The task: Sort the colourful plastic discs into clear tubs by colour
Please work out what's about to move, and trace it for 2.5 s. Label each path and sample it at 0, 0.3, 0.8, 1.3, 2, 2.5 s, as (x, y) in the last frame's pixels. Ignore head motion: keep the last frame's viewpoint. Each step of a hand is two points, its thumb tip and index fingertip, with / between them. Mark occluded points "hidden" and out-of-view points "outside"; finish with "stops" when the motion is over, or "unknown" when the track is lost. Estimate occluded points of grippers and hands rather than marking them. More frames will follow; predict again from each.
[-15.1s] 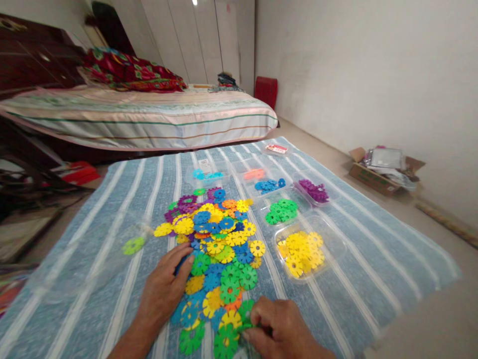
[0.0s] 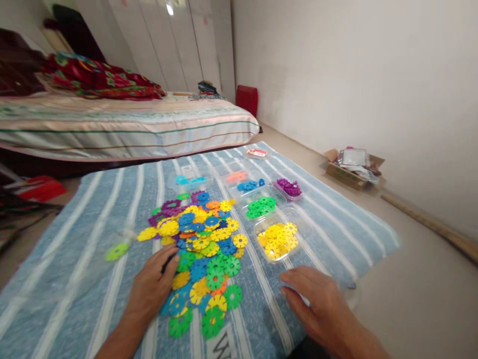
green plastic disc: (232, 265) (232, 265) (228, 269) (252, 208) hidden hidden
right hand: (285, 291)/(275, 289) (238, 298)/(237, 303) (231, 278)/(230, 275) (240, 233)/(237, 228) (220, 273)/(221, 281) (227, 259)/(224, 260)

